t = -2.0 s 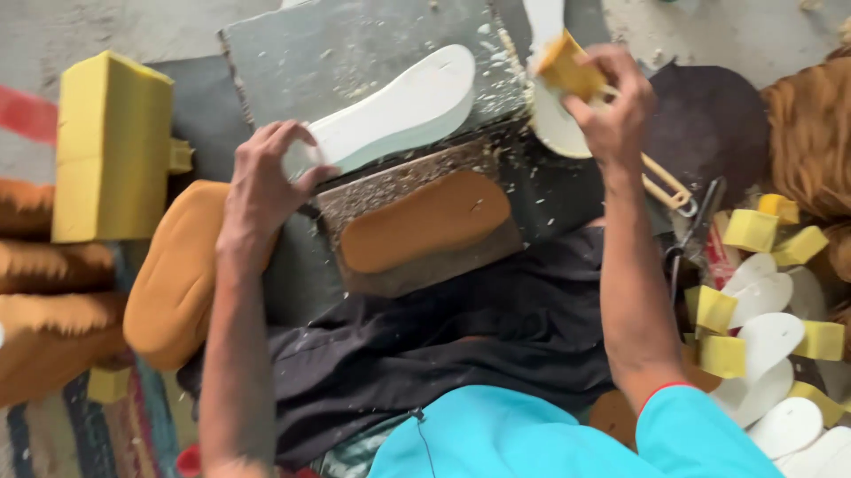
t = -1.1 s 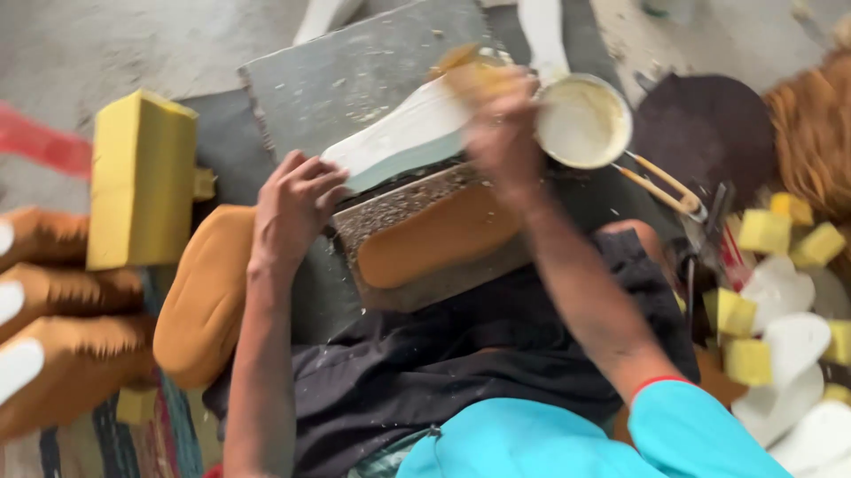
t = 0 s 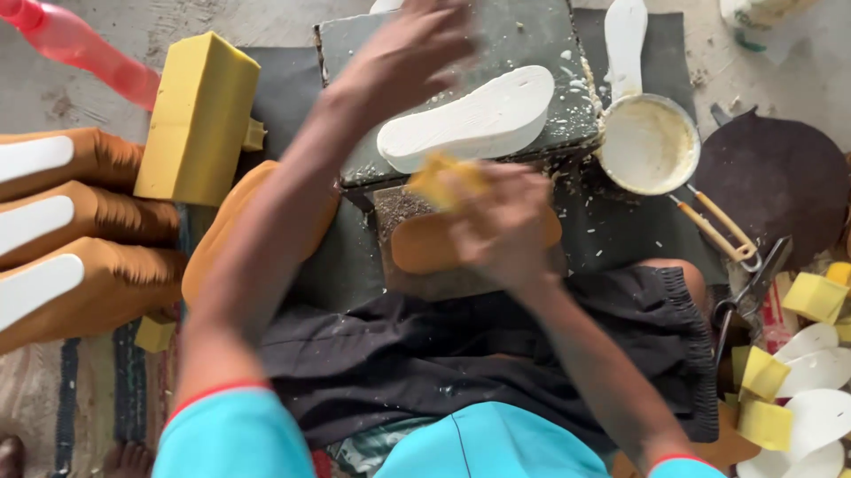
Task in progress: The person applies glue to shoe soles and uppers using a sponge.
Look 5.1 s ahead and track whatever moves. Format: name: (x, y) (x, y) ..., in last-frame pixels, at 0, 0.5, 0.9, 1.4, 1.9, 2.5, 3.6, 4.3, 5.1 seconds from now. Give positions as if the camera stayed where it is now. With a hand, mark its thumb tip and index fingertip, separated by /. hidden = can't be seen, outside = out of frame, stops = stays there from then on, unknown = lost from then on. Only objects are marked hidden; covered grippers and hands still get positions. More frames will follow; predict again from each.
yellow-orange glue sponge: (447, 182) (580, 132) (493, 86) (505, 99) stops
white foam insole: (468, 116) (468, 116) (411, 178) (462, 274) (474, 228) (476, 232) (469, 228) stops
brown oval upper piece: (226, 239) (226, 239) (226, 239) (226, 239) (226, 239) (226, 239) (226, 239) (226, 239) (234, 255)
left hand: (466, 97)/(479, 50) (385, 170)/(395, 149) (273, 192)/(263, 173) (374, 294)/(364, 282) (393, 251)/(368, 231) (413, 243)/(391, 231) (369, 263)/(345, 237) (318, 289)/(285, 278) (227, 212)/(215, 206)
right hand: (461, 217)/(450, 174) (574, 162)/(586, 126) (494, 125)/(508, 88) (530, 267)/(537, 246) (537, 214)/(552, 196) (534, 228)/(546, 226) (625, 198)/(646, 182) (683, 207)/(688, 193) (599, 250)/(614, 254)

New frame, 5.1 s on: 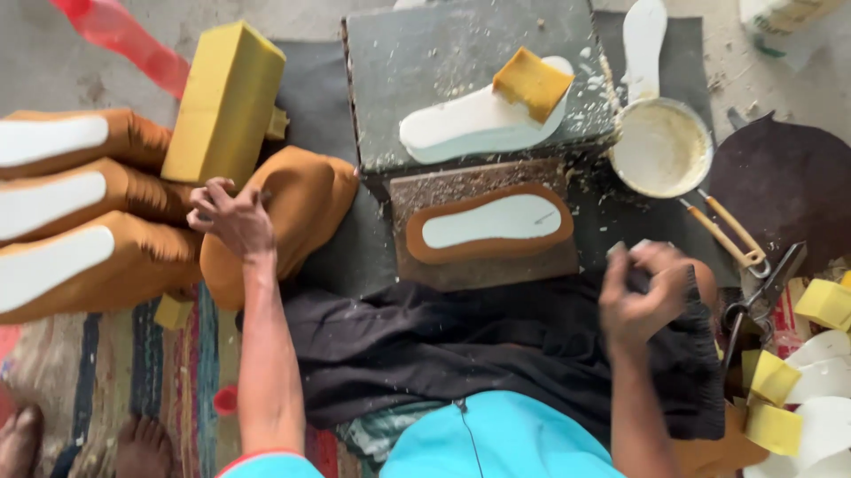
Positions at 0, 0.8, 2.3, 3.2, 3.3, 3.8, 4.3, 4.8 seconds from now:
yellow-orange glue sponge: (532, 84) (532, 84) (532, 84) (683, 135) (704, 120) (550, 63) (613, 40) (400, 127)
brown oval upper piece: (270, 223) (504, 217) stops
left hand: (261, 188)/(251, 182) (416, 251)/(417, 233) (415, 168)/(405, 140) (431, 149)/(424, 126) (430, 148)/(424, 124) (416, 148)/(425, 141) (426, 154)/(429, 130) (541, 78)/(609, 29)
right hand: (621, 246)/(637, 251) (571, 221)/(573, 210) (569, 130)/(598, 132) (670, 158)/(683, 141) (679, 150)/(699, 131) (550, 110)/(557, 85) (588, 76)/(598, 54) (425, 188)/(433, 158)

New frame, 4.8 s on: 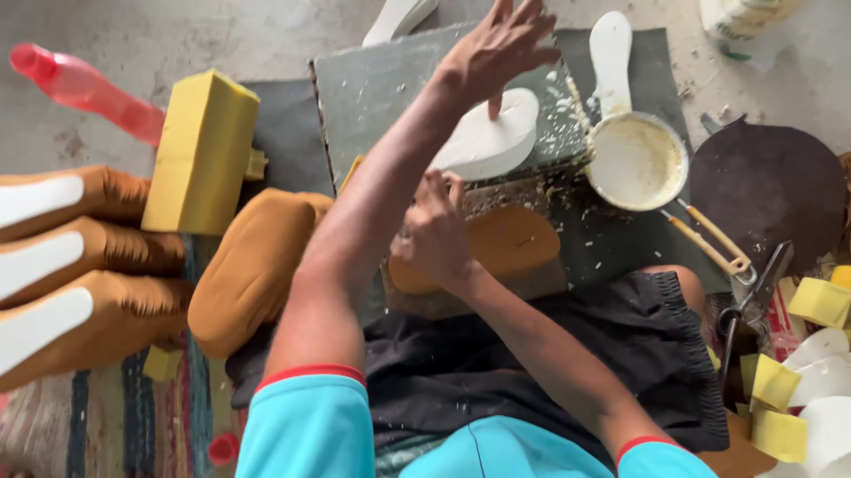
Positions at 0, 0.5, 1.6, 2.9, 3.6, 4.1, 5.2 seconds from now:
yellow-orange glue sponge: (354, 173) (427, 160) (491, 129) stops
white foam insole: (476, 137) (476, 137) (402, 266) (469, 241) (469, 241) (468, 234) hidden
brown oval upper piece: (250, 272) (250, 272) (250, 272) (250, 272) (250, 272) (249, 269) (471, 243)
left hand: (496, 103)/(555, 53) (374, 194)/(381, 174) (304, 297)/(299, 290) (406, 257)/(387, 245) (414, 266)/(404, 243) (259, 217)/(243, 211) (394, 260)/(391, 241)
right hand: (389, 227)/(392, 196) (444, 196)/(430, 158) (480, 229)/(484, 194) (491, 270)/(488, 240) (492, 271)/(487, 242) (644, 245)/(629, 251) (537, 232)/(540, 220)

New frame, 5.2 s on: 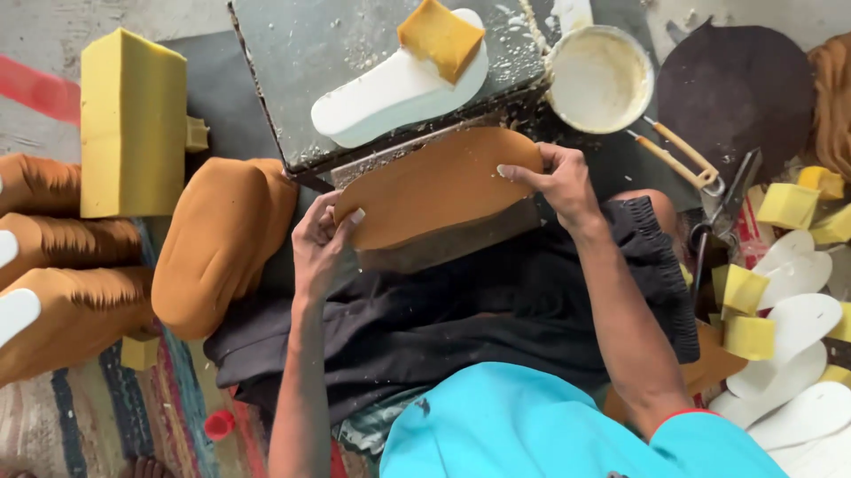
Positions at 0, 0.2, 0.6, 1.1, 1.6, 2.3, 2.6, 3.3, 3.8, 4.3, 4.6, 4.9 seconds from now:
yellow-orange glue sponge: (440, 39) (440, 39) (440, 39) (547, 15) (615, 42) (405, 44) outside (437, 105) (552, 47) outside (472, 51) (472, 51)
white foam insole: (396, 88) (396, 88) (396, 88) (396, 88) (396, 88) (396, 88) (396, 88) (396, 88) (396, 88) (372, 85) (353, 190) (409, 252)
left hand: (358, 213)/(352, 193) (362, 218)/(353, 201) (357, 200)/(336, 186) (333, 137)/(320, 105) (328, 144)/(327, 109) (329, 142)/(337, 133) (357, 117)/(348, 98) (352, 96)/(358, 53) (333, 141)/(333, 127) (278, 123)/(274, 109) (246, 242)/(240, 235) (324, 270)/(322, 268)
right hand: (507, 168)/(510, 154) (500, 174)/(508, 163) (499, 154)/(528, 142) (537, 47)/(555, 6) (590, 84)/(606, 61) (441, 69)/(440, 46) (500, 9)/outside (438, 153)/(431, 106) (546, 81)/(548, 41) (505, 22)/outside (460, 156)/(462, 120) (492, 215)/(494, 194)

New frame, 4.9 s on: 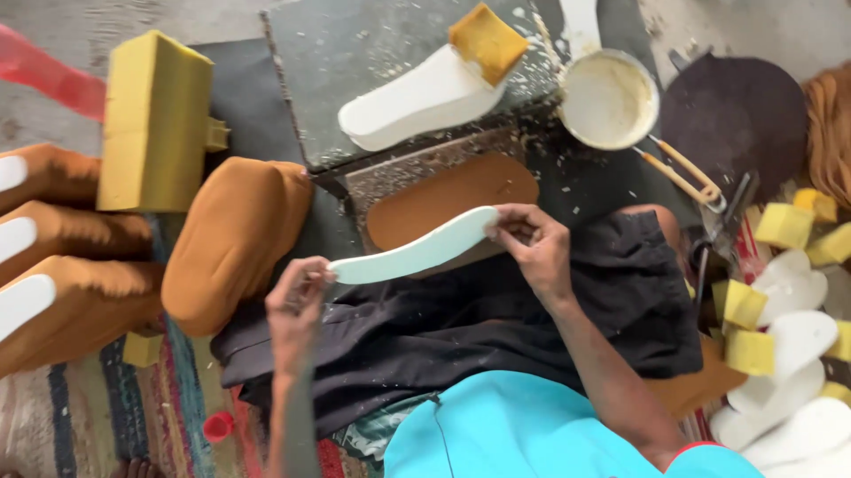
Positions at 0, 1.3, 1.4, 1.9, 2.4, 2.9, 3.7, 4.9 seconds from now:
white foam insole: (416, 252) (448, 195) (446, 198) (448, 194) (455, 189) (456, 218) (456, 218) hidden
brown oval upper piece: (221, 247) (221, 247) (221, 247) (221, 247) (221, 247) (221, 247) (356, 310) (450, 212)
left hand: (332, 269)/(330, 266) (387, 220)/(363, 211) (387, 221)/(363, 211) (388, 220)/(365, 208) (394, 222)/(399, 177) (254, 221)/(248, 228) (370, 286)/(389, 271) (373, 230)/(362, 222)
right hand: (496, 222)/(498, 203) (510, 201)/(501, 198) (506, 210)/(489, 196) (481, 222)/(466, 195) (500, 206)/(493, 191) (592, 185)/(587, 186) (478, 269)/(511, 219) (504, 196)/(523, 187)

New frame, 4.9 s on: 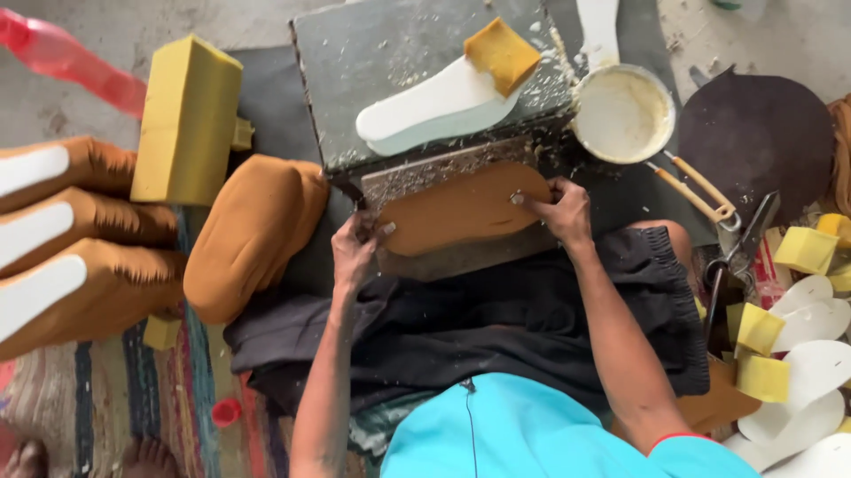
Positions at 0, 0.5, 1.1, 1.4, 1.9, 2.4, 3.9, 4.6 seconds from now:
yellow-orange glue sponge: (501, 56) (501, 56) (634, 100) (644, 86) (480, 58) (417, 83) (571, 47) (493, 76)
white foam insole: (437, 101) (437, 101) (437, 101) (437, 101) (437, 101) (437, 101) (439, 79) (422, 230)
left hand: (389, 226)/(379, 218) (383, 167)/(364, 139) (376, 155)/(375, 132) (380, 155)/(375, 131) (379, 141)/(383, 122) (388, 154)/(387, 138) (360, 117)/(358, 104) (331, 270)/(324, 256)
right hand: (520, 195)/(539, 188) (532, 105)/(564, 94) (625, 120)/(638, 98) (642, 110)/(654, 85) (486, 86)/(493, 57) (445, 99)/(435, 81) (553, 69)/(576, 34) (496, 179)/(497, 138)

